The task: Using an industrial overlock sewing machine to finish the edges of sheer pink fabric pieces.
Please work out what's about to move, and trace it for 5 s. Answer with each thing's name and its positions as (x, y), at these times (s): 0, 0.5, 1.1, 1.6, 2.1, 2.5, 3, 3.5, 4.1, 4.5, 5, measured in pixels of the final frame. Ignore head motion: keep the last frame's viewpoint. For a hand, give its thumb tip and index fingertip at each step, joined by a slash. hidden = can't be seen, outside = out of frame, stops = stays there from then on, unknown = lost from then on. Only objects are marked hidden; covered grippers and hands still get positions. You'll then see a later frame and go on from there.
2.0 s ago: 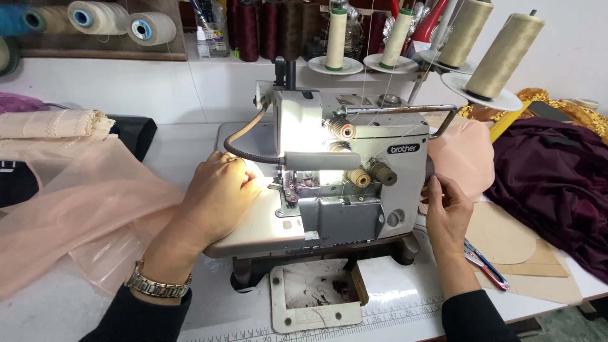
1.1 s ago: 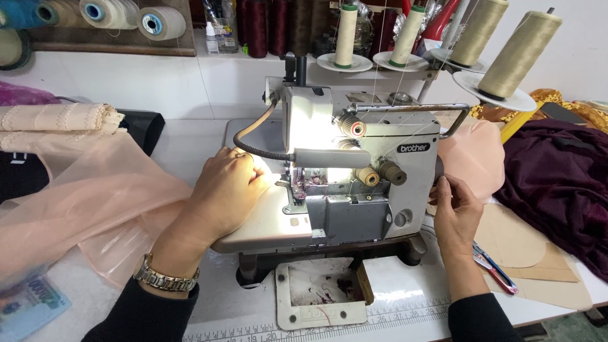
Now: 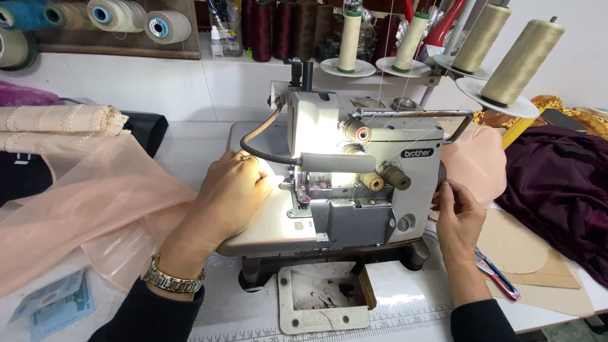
left hand: (263, 180)/(258, 195) (262, 179)/(256, 196) (261, 180)/(256, 197) (261, 181)/(255, 194) (261, 180)/(257, 191) (258, 178)/(254, 186) (256, 177)/(250, 180) (270, 179)/(261, 188) (259, 174)/(252, 183) (255, 175)/(246, 174) (251, 172)/(238, 170)

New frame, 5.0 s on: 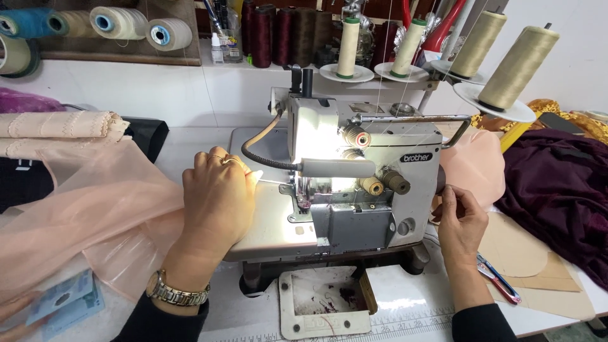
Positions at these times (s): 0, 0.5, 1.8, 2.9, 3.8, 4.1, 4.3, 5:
sheer pink fabric piece: (97, 215) (97, 215) (97, 215) (97, 215) (65, 270) (100, 319) (121, 322) (183, 308)
cream thread chain: (272, 181) (281, 184) (266, 181) (225, 196) stops
left hand: (251, 178)/(238, 176) (271, 183)/(258, 179) (243, 177)/(232, 177) outside (8, 180)/(44, 193) (150, 235)/(168, 247) (172, 244)/(192, 256) (254, 206)/(250, 218)
right hand: (449, 188)/(442, 187) (449, 188)/(442, 187) (448, 189)/(441, 188) (362, 270)/(351, 275) outside (202, 312)/(192, 271) (191, 321)/(188, 279) (260, 286)/(265, 303)

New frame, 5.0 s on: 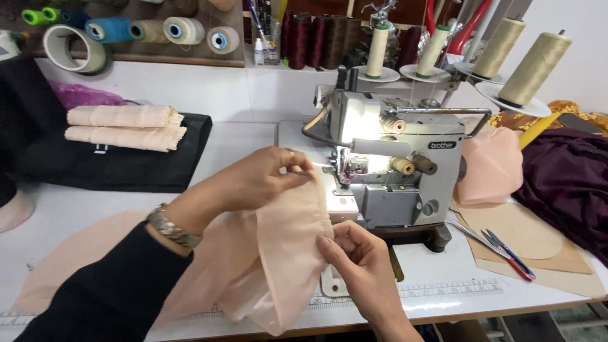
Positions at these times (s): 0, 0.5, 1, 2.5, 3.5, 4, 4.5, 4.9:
sheer pink fabric piece: (242, 266) (260, 262) (255, 274) (241, 248) stops
left hand: (314, 176)/(309, 186) (336, 187)/(339, 183) (343, 208)/(340, 201) (346, 214)/(349, 190) (344, 209)/(348, 185) (335, 201)/(337, 186) (350, 217)/(350, 192) (348, 217)/(351, 193)
right hand: (319, 238)/(322, 252) (345, 236)/(340, 245) (346, 235)/(339, 243) (351, 229)/(338, 240) (358, 221)/(350, 237) stops

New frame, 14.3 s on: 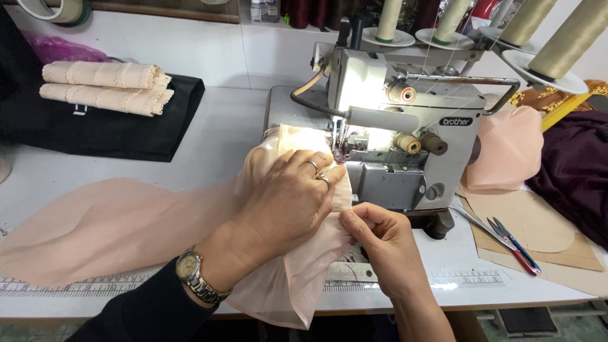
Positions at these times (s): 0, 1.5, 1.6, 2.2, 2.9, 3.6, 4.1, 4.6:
sheer pink fabric piece: (228, 215) (233, 212) (233, 212) (233, 209) (236, 206) (237, 205) stops

